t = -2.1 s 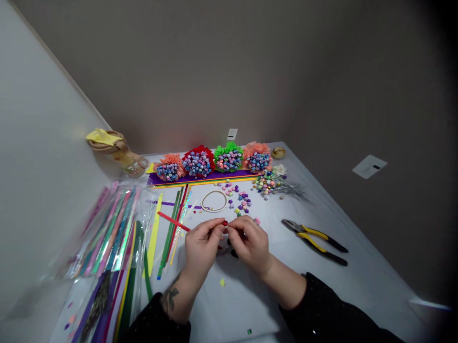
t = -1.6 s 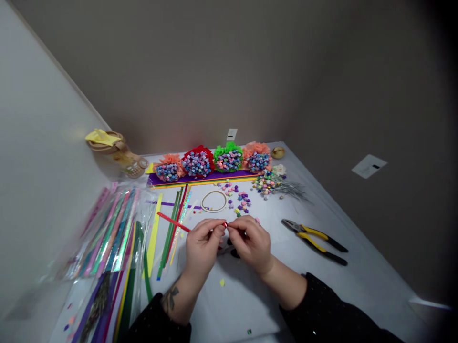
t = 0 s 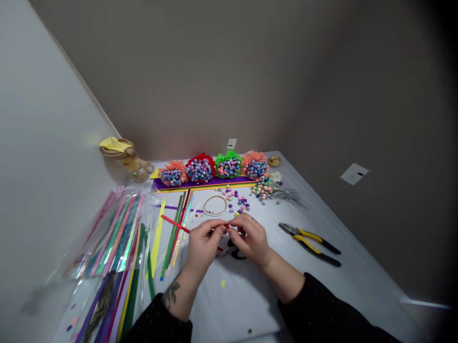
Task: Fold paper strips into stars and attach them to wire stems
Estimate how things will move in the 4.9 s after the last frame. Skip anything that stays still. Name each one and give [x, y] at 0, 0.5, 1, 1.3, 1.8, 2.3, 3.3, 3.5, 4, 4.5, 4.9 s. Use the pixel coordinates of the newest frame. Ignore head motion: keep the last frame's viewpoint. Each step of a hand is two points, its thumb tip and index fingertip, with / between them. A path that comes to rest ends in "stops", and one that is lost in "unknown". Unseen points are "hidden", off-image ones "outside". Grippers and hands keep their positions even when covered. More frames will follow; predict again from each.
small red paper star: [227, 226] [222, 205] stops
black-handled scissors: [232, 250] [232, 250] [228, 254] [232, 248] [238, 238] [240, 233] [258, 227] stops
long shiny red paper strip: [180, 227] [180, 227] [180, 227] [180, 227] [207, 244] [188, 230] [224, 278] [226, 285] [184, 256] [184, 246] [189, 271]
left hand: [223, 226]/[226, 225] [191, 209]/[191, 203] [196, 211]/[198, 209] [209, 242]/[212, 240] [201, 239]/[207, 239] [220, 238]/[225, 238] [222, 228]/[225, 226] [220, 225]/[223, 220] [225, 232]/[228, 220] [226, 232]/[231, 227] [226, 228]/[230, 226]
right hand: [231, 230]/[228, 228] [222, 210]/[222, 210] [229, 237]/[230, 238] [245, 251]/[236, 250] [248, 241]/[246, 236] [248, 236]/[249, 232] [236, 235]/[238, 237] [236, 232]/[238, 230] [236, 235]/[231, 233] [241, 227]/[238, 231] [235, 229]/[237, 231]

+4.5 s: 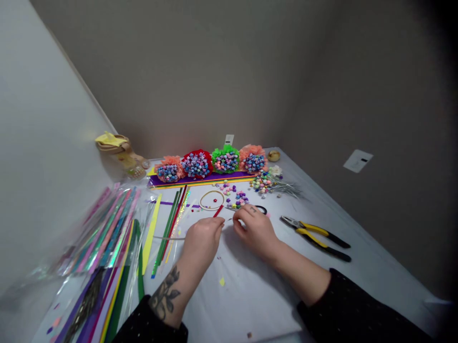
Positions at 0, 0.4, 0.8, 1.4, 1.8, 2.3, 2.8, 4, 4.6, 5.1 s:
long shiny red paper strip: [175, 238] [179, 263] [180, 264] [223, 214] [224, 214] [216, 241] [224, 232] [233, 225] [223, 199] [228, 221]
left hand: [221, 225]/[227, 220] [221, 220]/[225, 218] [227, 222]/[231, 219] [225, 221]/[224, 219] [225, 221]/[224, 219] [213, 215]/[210, 213] [214, 218]/[213, 212] [226, 228]/[228, 227] [225, 222]/[220, 218] [224, 221]/[221, 220]
right hand: [237, 219]/[234, 224] [230, 220]/[233, 223] [231, 220]/[233, 223] [228, 224]/[232, 231] [229, 225]/[231, 232] [231, 283]/[221, 290] [225, 234]/[225, 233] [243, 217]/[235, 208] [232, 226]/[233, 226] [230, 226]/[234, 230]

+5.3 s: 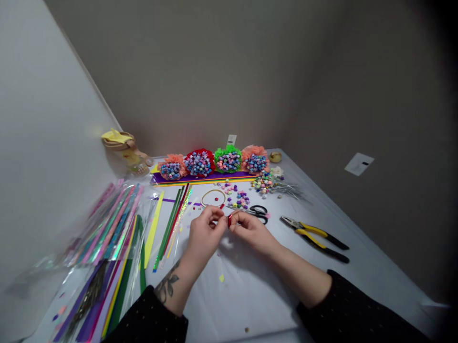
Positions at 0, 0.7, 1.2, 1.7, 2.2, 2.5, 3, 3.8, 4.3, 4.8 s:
long shiny red paper strip: [230, 220] [247, 208] [242, 208] [245, 210] [244, 213] [244, 212] [247, 214] [239, 211] [239, 210] [232, 212]
left hand: [223, 218]/[223, 218] [228, 220]/[230, 222] [228, 222]/[233, 228] [226, 223]/[232, 229] [228, 221]/[229, 229] [227, 222]/[231, 227] [227, 221]/[230, 228] [226, 223]/[228, 230] [228, 222]/[230, 227] [226, 219]/[227, 225]
right hand: [229, 226]/[233, 229] [233, 221]/[236, 224] [233, 220]/[234, 225] [239, 210]/[244, 219] [233, 225]/[231, 222] [233, 223]/[231, 222] [231, 223]/[234, 224] [232, 224]/[235, 225] [232, 223]/[240, 228] [230, 225]/[233, 227]

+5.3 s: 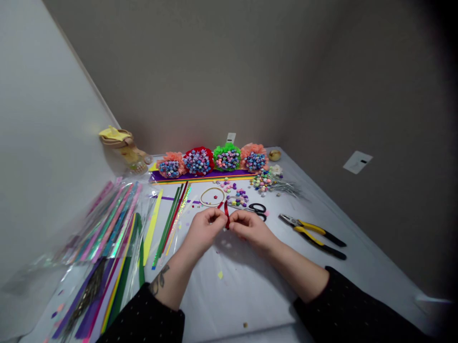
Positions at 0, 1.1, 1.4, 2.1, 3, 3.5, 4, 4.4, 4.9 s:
long shiny red paper strip: [227, 212] [232, 205] [231, 206] [229, 207] [229, 209] [228, 209] [232, 205] [236, 204] [237, 203]
right hand: [229, 226]/[231, 228] [234, 221]/[235, 224] [234, 223]/[235, 226] [232, 222]/[234, 226] [231, 227]/[234, 227] [231, 229]/[234, 228] [233, 221]/[235, 224] [232, 220]/[237, 224] [234, 219]/[239, 223]

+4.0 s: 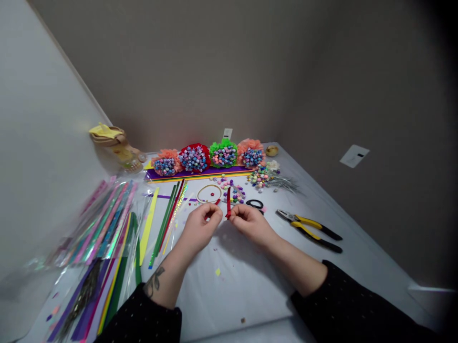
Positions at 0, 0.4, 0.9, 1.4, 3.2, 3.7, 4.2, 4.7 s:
long shiny red paper strip: [229, 202] [233, 201] [234, 200] [233, 201] [221, 204] [216, 200] [231, 200] [240, 236]
left hand: [221, 213]/[222, 218] [223, 217]/[224, 223] [228, 218]/[228, 222] [226, 219]/[226, 224] [216, 217]/[218, 220] [212, 209]/[214, 211] [220, 217]/[224, 222] [221, 218]/[225, 224]

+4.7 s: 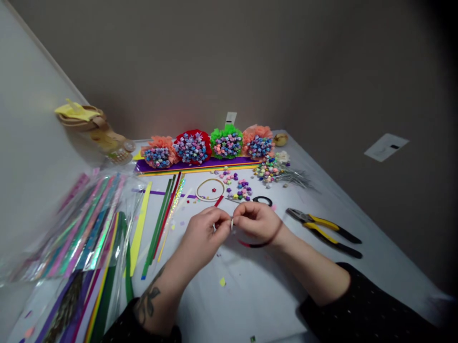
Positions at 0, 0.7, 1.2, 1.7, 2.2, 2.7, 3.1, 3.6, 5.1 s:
long shiny red paper strip: [250, 245] [247, 272] [236, 199] [220, 202] [197, 207] [199, 205] [199, 205] [237, 199] [231, 215]
left hand: [226, 223]/[231, 230] [225, 218]/[228, 224] [222, 215]/[225, 220] [226, 217]/[230, 220] [225, 217]/[229, 221] [224, 215]/[226, 219] [224, 215]/[227, 218] [226, 219]/[229, 222] [228, 218]/[231, 220]

